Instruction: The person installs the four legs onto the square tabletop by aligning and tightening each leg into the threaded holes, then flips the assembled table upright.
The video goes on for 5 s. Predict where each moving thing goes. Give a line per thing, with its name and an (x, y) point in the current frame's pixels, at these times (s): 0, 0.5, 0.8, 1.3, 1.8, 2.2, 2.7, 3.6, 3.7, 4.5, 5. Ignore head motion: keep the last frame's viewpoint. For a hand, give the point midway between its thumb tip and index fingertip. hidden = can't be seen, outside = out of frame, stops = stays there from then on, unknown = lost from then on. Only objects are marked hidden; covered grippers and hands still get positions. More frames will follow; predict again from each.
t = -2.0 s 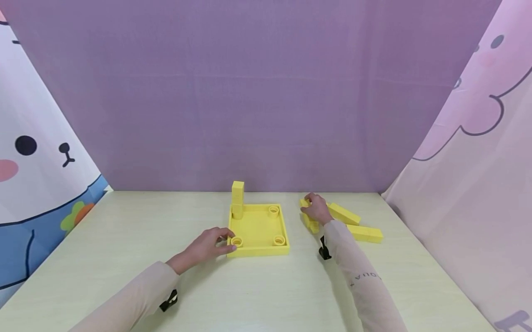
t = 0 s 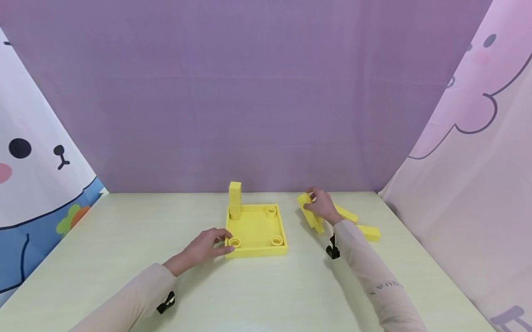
yellow square table leg: (310, 213) (312, 212) (312, 210) (307, 207) (298, 203) (292, 199) (284, 193) (273, 193) stops
right hand: (304, 199) (306, 199) (307, 196) (304, 194) (296, 192) (292, 190) (286, 184) (275, 185) stops

